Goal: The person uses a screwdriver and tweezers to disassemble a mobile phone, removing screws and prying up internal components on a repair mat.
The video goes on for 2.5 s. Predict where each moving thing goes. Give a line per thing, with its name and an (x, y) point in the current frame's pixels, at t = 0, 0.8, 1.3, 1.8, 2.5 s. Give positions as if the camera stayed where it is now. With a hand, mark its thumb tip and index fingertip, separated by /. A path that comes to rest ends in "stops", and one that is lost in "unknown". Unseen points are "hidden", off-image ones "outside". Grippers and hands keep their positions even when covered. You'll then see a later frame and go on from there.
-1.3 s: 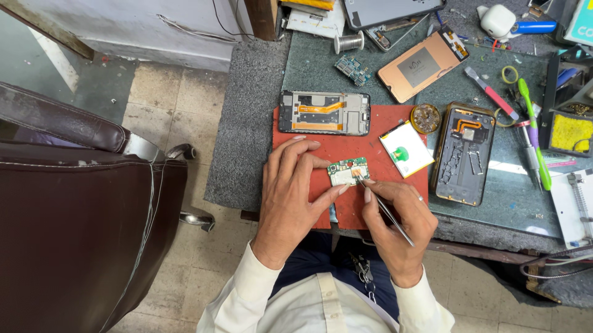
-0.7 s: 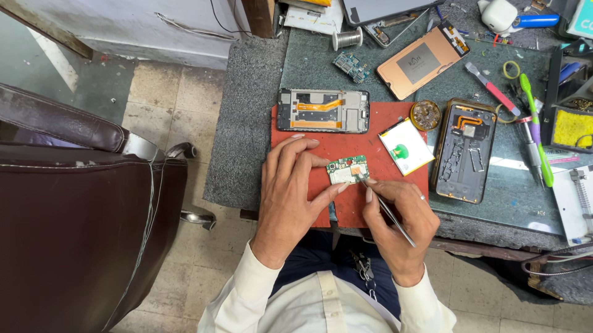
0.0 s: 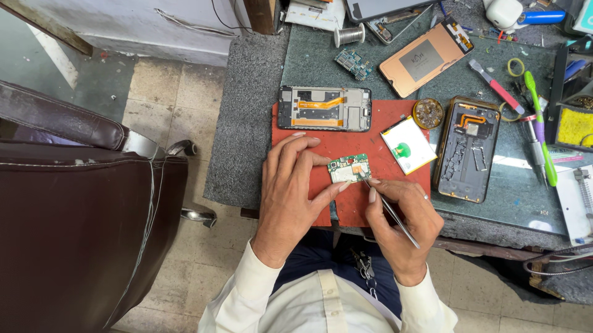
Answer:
metal tweezers: (392, 213) (404, 217) (407, 213) (405, 214) (403, 215)
right hand: (374, 191)/(378, 184) (386, 200)/(394, 194) (389, 197)/(395, 190) (387, 198)/(392, 191) (383, 198)/(390, 191)

